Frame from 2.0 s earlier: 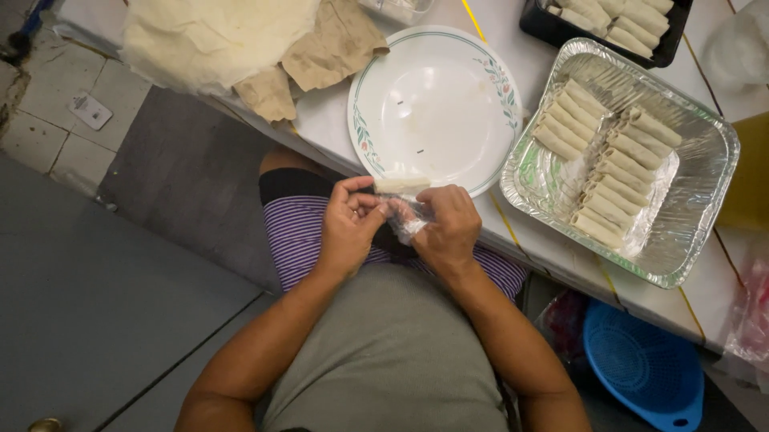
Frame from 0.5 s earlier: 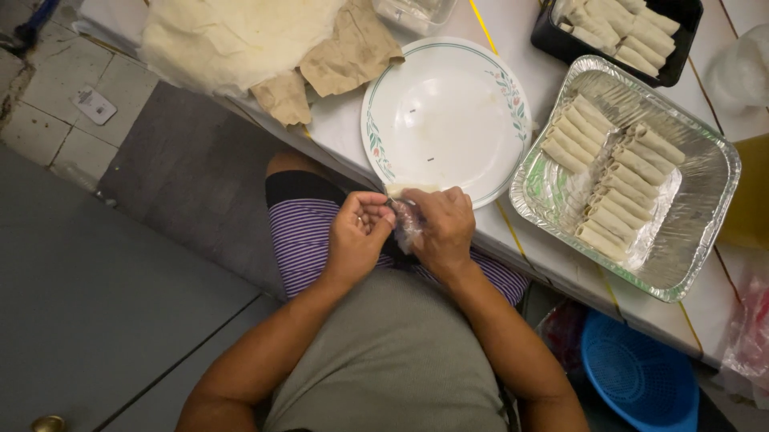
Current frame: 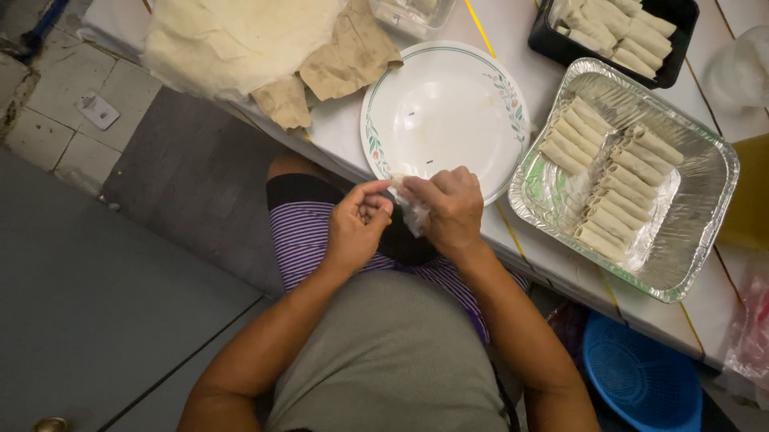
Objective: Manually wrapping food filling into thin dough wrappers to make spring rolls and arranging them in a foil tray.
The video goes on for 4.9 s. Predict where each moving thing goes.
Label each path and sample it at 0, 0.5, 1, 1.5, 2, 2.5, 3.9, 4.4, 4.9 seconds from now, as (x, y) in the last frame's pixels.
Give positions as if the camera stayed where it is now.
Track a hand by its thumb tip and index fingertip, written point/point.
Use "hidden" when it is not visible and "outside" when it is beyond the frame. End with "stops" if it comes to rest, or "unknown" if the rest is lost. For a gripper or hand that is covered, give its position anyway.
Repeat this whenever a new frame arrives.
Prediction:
small clear plastic bag: (411, 208) (413, 219) (412, 220) (411, 216) (410, 216) (410, 213) (417, 226) (412, 221) (421, 209)
pale spring roll: (404, 181) (414, 189) (416, 190) (408, 188) (407, 187) (406, 186) (416, 194) (419, 187) (430, 182)
left hand: (387, 209)/(386, 183) (400, 214)/(392, 204) (398, 219)/(396, 210) (398, 217)/(395, 215) (396, 217)/(394, 216) (399, 221)/(397, 220) (406, 209)/(400, 205) (403, 199)/(396, 201) (419, 202)/(418, 194)
right hand: (411, 186)/(410, 184) (415, 210)/(407, 208) (408, 201)/(412, 199) (405, 191)/(417, 190) (402, 194)/(414, 192) (404, 192)/(415, 188) (422, 227)/(418, 229) (416, 246)/(414, 241) (395, 255)/(401, 245)

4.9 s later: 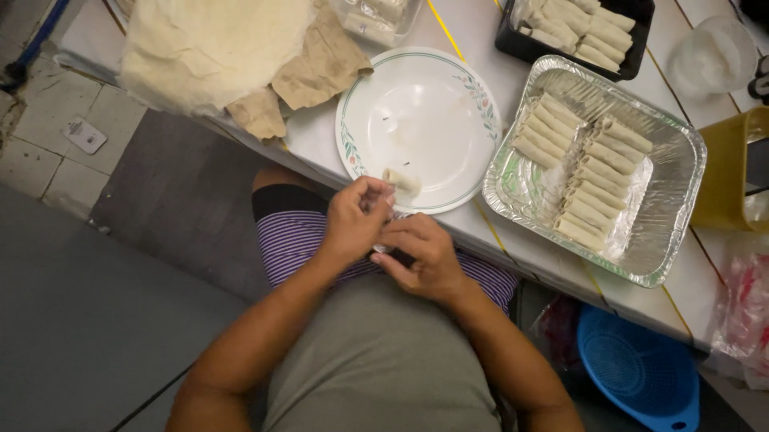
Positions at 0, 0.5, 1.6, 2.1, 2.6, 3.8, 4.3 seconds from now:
small clear plastic bag: (395, 208) (397, 187) (398, 188) (396, 193) (395, 189) stops
pale spring roll: (402, 181) (421, 167) (423, 174) (425, 177) (427, 181) (403, 155) (398, 157)
left hand: (394, 202)/(393, 194) (405, 167)/(414, 167) (407, 169)/(407, 165) (406, 172)/(402, 167) (390, 183)/(396, 139) (380, 198)/(384, 188) (378, 204)/(382, 198)
right hand: (371, 254)/(376, 244) (425, 178)/(443, 148) (402, 183)/(412, 161) (409, 179)/(406, 168) (427, 154)/(412, 153) (427, 148)/(428, 123) (403, 163)/(419, 133)

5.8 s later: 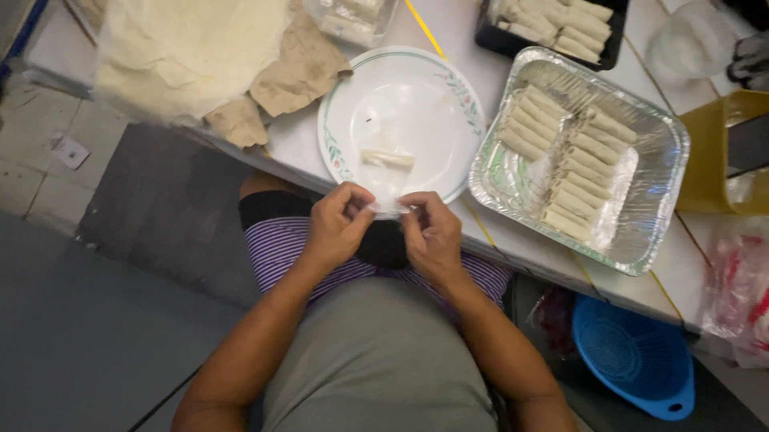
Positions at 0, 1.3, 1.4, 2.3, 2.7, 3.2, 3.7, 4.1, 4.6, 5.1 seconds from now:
left hand: (371, 211)/(370, 200) (386, 220)/(387, 206) (385, 220)/(386, 208) (389, 219)/(389, 207) (388, 217)/(388, 205) stops
right hand: (406, 208)/(402, 202) (576, 170)/(585, 151) (561, 171)/(568, 147) (608, 149)/(613, 131) (605, 138)/(605, 115) (603, 122)/(594, 108) (602, 124)/(597, 106) (602, 117)/(598, 101) (596, 118)/(587, 111) (596, 122)/(582, 116)

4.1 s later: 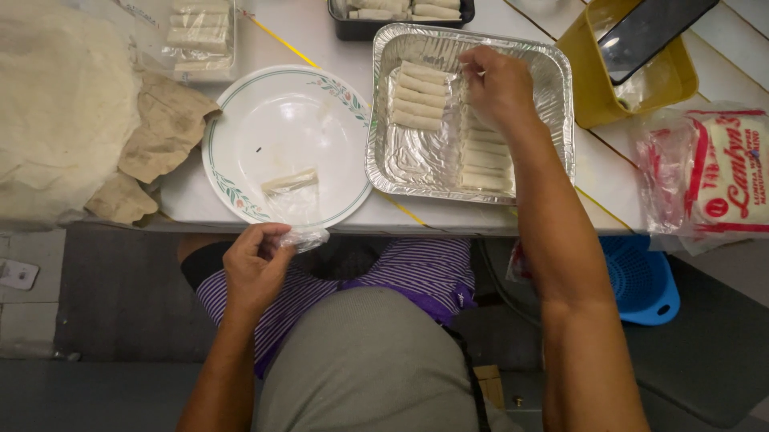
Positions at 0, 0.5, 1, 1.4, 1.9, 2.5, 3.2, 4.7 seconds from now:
right hand: (469, 74)/(460, 60) (465, 76)/(456, 72) (466, 80)/(454, 78) (455, 92)/(450, 89) (459, 74)/(454, 71) (470, 76)/(457, 70) (459, 83)/(439, 76) (421, 99)/(433, 92)

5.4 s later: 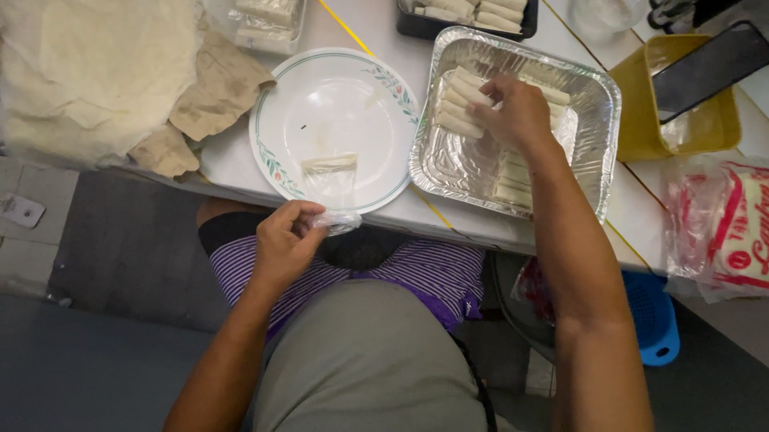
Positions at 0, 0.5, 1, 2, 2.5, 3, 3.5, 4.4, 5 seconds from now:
pale spring roll: (472, 79) (478, 98) (366, 249) (354, 224) (355, 234) (371, 227) (366, 219) (349, 211) (352, 204)
left hand: (325, 226)/(324, 213) (324, 225)/(320, 213) (325, 222)/(324, 212) (331, 232)/(330, 222) (342, 236)/(339, 231) (342, 237)/(341, 228) (356, 237)/(353, 227) (347, 233)/(345, 228) (364, 239)/(360, 224)
right hand: (472, 109)/(483, 96) (487, 121)/(487, 123) (382, 257)/(375, 257) (359, 233)/(361, 235) (363, 239)/(359, 246) (383, 231)/(372, 236) (375, 225)/(366, 235) (350, 237)/(352, 227) (369, 229)/(379, 189)

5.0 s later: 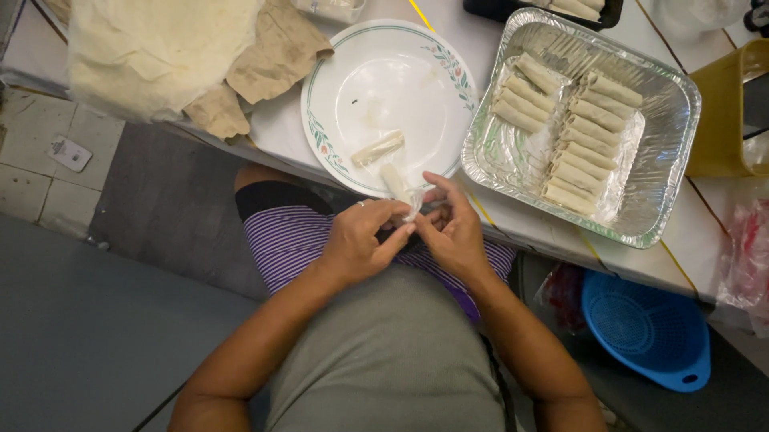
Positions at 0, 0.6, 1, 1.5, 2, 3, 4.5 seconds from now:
small clear plastic bag: (389, 178) (384, 181) (383, 177) (388, 174) (391, 172) (368, 121) (357, 125)
pale spring roll: (377, 150) (377, 150) (382, 145) (383, 142) (381, 142) (355, 88) (339, 93)
pale spring roll: (396, 187) (389, 184) (387, 179) (394, 175) (398, 176) (368, 134) (357, 134)
left hand: (411, 225)/(410, 209) (365, 148)/(364, 130) (374, 136)/(381, 124) (372, 130)/(382, 120) (369, 132)/(371, 133) (342, 80)/(345, 71) (370, 178)/(366, 175)
right hand: (413, 215)/(428, 175) (400, 210)/(407, 189) (399, 205)/(405, 191) (416, 195)/(413, 186) (419, 202)/(423, 199) (405, 145)/(400, 138) (382, 157)/(398, 161)

